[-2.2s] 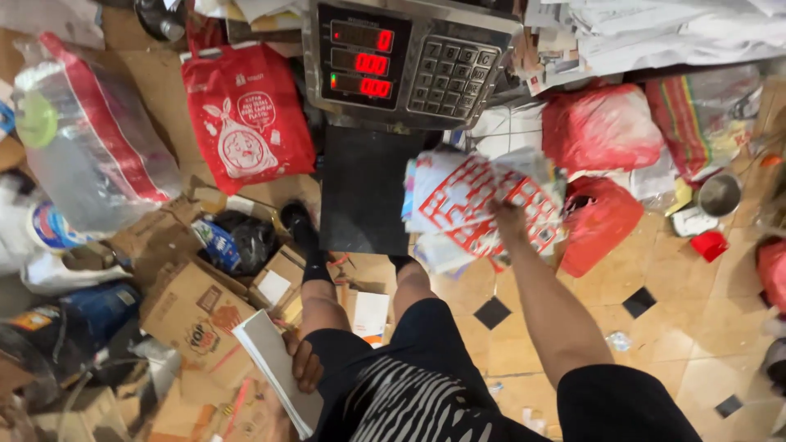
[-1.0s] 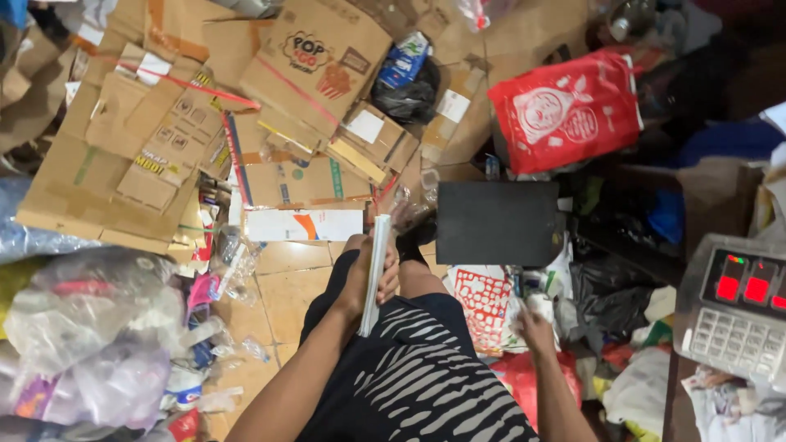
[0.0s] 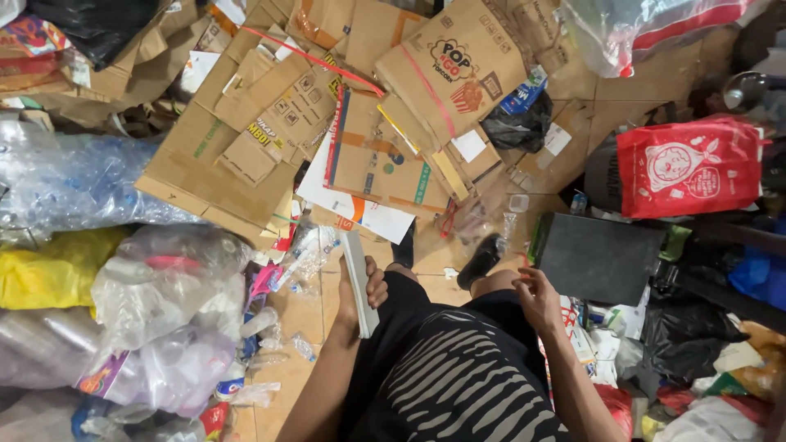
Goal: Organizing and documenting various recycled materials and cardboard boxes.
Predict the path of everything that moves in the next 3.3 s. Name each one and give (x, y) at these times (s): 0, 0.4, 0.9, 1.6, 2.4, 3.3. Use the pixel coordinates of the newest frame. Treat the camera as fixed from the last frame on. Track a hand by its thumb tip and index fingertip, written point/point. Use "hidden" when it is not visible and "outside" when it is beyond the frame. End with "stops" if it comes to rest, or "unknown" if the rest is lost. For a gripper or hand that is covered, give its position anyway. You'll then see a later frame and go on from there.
green-covered notebook: (357, 282) (394, 288) (442, 328) (409, 327) (400, 309) (433, 321)
Pop & Go cardboard bundle: (452, 71) (452, 71) (452, 71) (455, 122) (520, 242) (615, 241)
left hand: (342, 252)/(368, 274) (377, 263)/(401, 282) (432, 314)/(450, 323) (410, 320)/(434, 314) (392, 283)/(405, 304) (429, 296)/(442, 318)
right hand: (516, 281)/(521, 269) (551, 278)/(555, 266) (499, 189)/(492, 190) (455, 133)/(454, 131) (560, 274)/(561, 267) (528, 350)/(532, 340)

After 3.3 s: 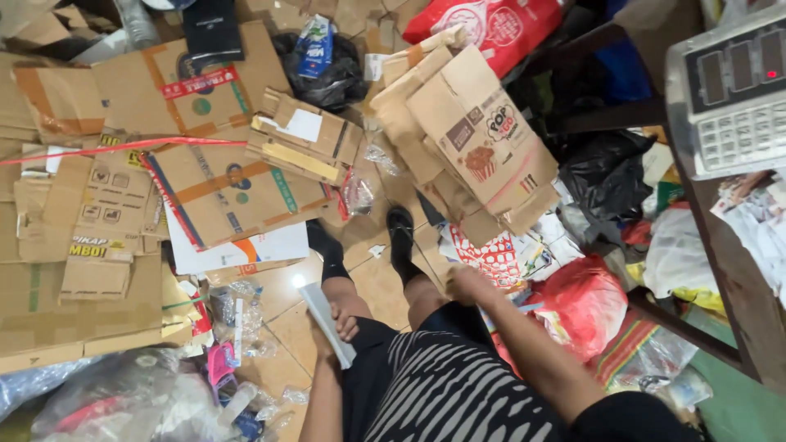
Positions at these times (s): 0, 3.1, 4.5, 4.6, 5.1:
green-covered notebook: (327, 324) (288, 308) (305, 249) (321, 249) (348, 272)
large flattened box with green lettering: (74, 295) (74, 295) (18, 315) (11, 313) (65, 259)
left hand: (310, 304)/(334, 316) (273, 315)/(299, 314) outside outside (76, 277)/(59, 283)
right hand: (446, 289)/(451, 275) (389, 175)/(387, 163) (304, 262)/(315, 263) (319, 261)/(330, 262) (344, 285)/(356, 287)

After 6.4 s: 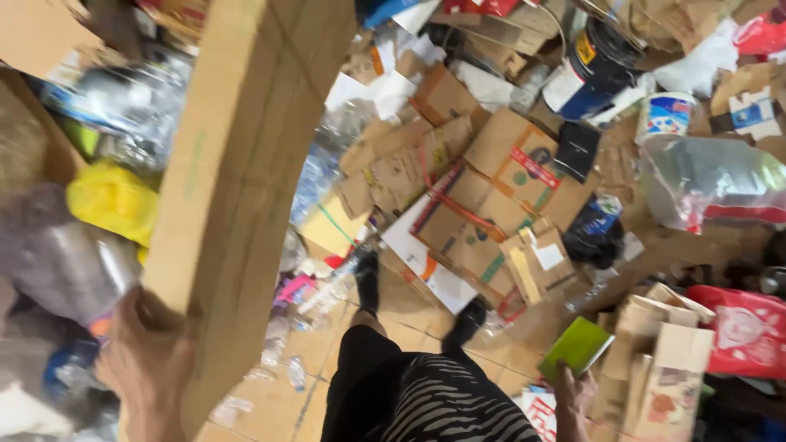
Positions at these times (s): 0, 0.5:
green-covered notebook: (575, 350) (540, 370)
large flattened box with green lettering: (246, 184) outside
left hand: (193, 305)/(140, 291) (187, 28)/outside
right hand: (562, 358)/(565, 354) (521, 378)/(528, 381)

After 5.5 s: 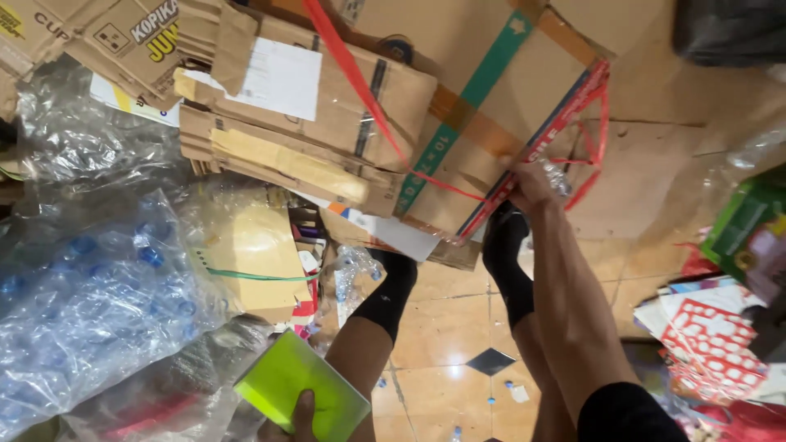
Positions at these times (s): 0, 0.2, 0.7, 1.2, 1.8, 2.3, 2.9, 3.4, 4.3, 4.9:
green-covered notebook: hidden (317, 396) outside (321, 408) outside hidden hidden outside outside hidden
flattened cardboard stack with fragile tape: (479, 110) (490, 101) (519, 190) (494, 160) (605, 114) outside outside outside stops
right hand: (503, 161)/(505, 155) (498, 177)/(506, 164) (632, 405)/(635, 408) (613, 313)/(576, 302) outside unknown

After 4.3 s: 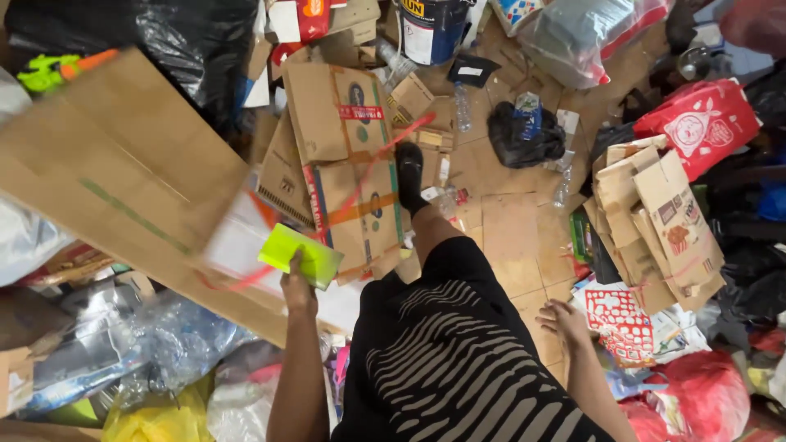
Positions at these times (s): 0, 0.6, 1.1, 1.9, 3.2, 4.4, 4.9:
green-covered notebook: (300, 255) (353, 108) outside (569, 123) (410, 219) hidden hidden
tied bundle of torn brown cardboard: outside outside outside outside outside (731, 196) (716, 220)
left hand: (295, 252)/(300, 249) (350, 103)/(348, 111) outside outside outside (730, 187)/(725, 198) (684, 227)/(664, 223)
right hand: (550, 302)/(546, 299) (534, 114)/(533, 110) (497, 1)/(492, 10) (561, 117)/(565, 140) (406, 204)/(391, 227) unknown

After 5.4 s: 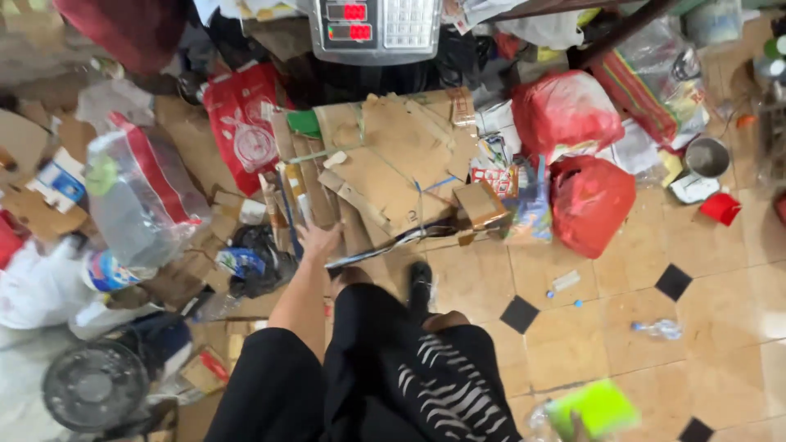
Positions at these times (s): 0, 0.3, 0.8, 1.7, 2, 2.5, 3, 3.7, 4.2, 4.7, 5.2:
green-covered notebook: (592, 410) (508, 291) (316, 273) (261, 294) (266, 317) (312, 296) (401, 292) (214, 233) (181, 223) (143, 245) (207, 229)
tied bundle of torn brown cardboard: (387, 172) (350, 177) stops
blue pencil: hidden hidden hidden (267, 298) (258, 317) (294, 288) (458, 284) (219, 287) (195, 381) (382, 335) (242, 410)
left hand: (344, 219)/(306, 208) (362, 239)/(346, 231) (313, 266)/(320, 262) (241, 298)/(269, 275) (227, 330)/(254, 309) (281, 319)/(328, 291) (371, 301)/(396, 287) (178, 270)/(190, 236) (156, 289)/(167, 265) (106, 273)/(142, 242) (172, 313)/(195, 238)
right hand: (571, 419)/(574, 413) (504, 310)/(505, 307) (363, 279)/(367, 268) (480, 284)/(486, 276) (336, 275)/(338, 266) (304, 326)/(309, 295) (458, 279)/(455, 258) (205, 274)/(206, 270) (156, 324)/(147, 318) (350, 280)/(351, 272) (197, 343)/(186, 337)

